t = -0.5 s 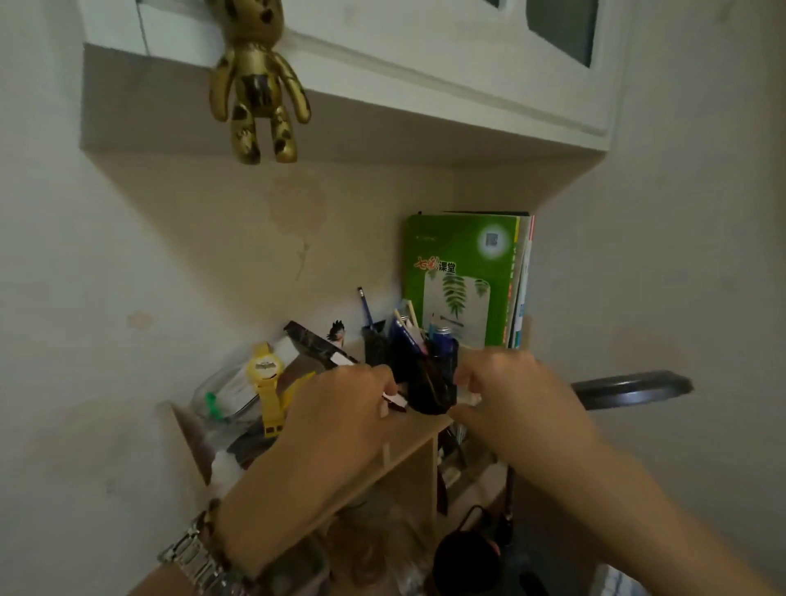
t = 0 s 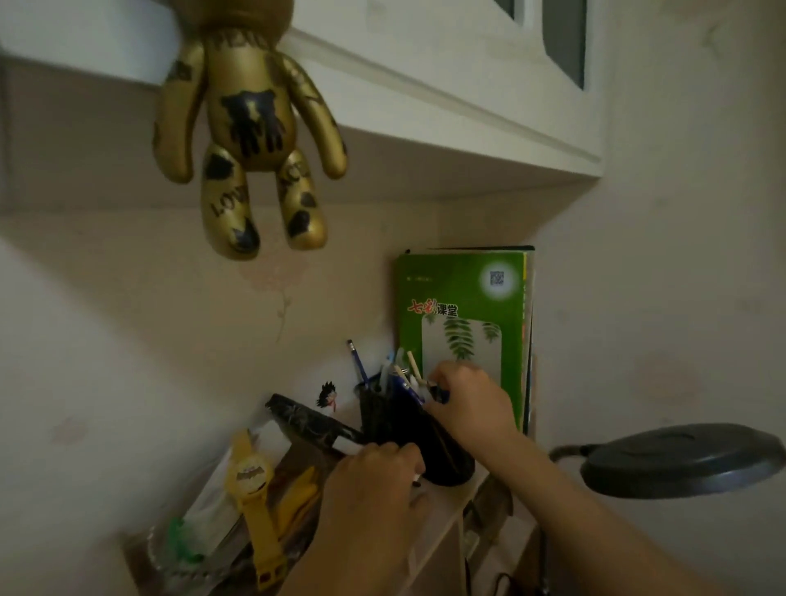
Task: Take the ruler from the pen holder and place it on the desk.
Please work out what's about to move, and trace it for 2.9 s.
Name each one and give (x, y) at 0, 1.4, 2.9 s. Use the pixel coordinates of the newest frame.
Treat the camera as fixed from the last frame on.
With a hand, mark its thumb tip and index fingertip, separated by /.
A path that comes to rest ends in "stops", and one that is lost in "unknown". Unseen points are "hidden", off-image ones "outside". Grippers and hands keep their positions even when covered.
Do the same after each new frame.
left hand: (434, 480)/(434, 461) (596, 528)/(573, 503) outside
right hand: (424, 393)/(434, 383) (711, 342)/(685, 342) unknown

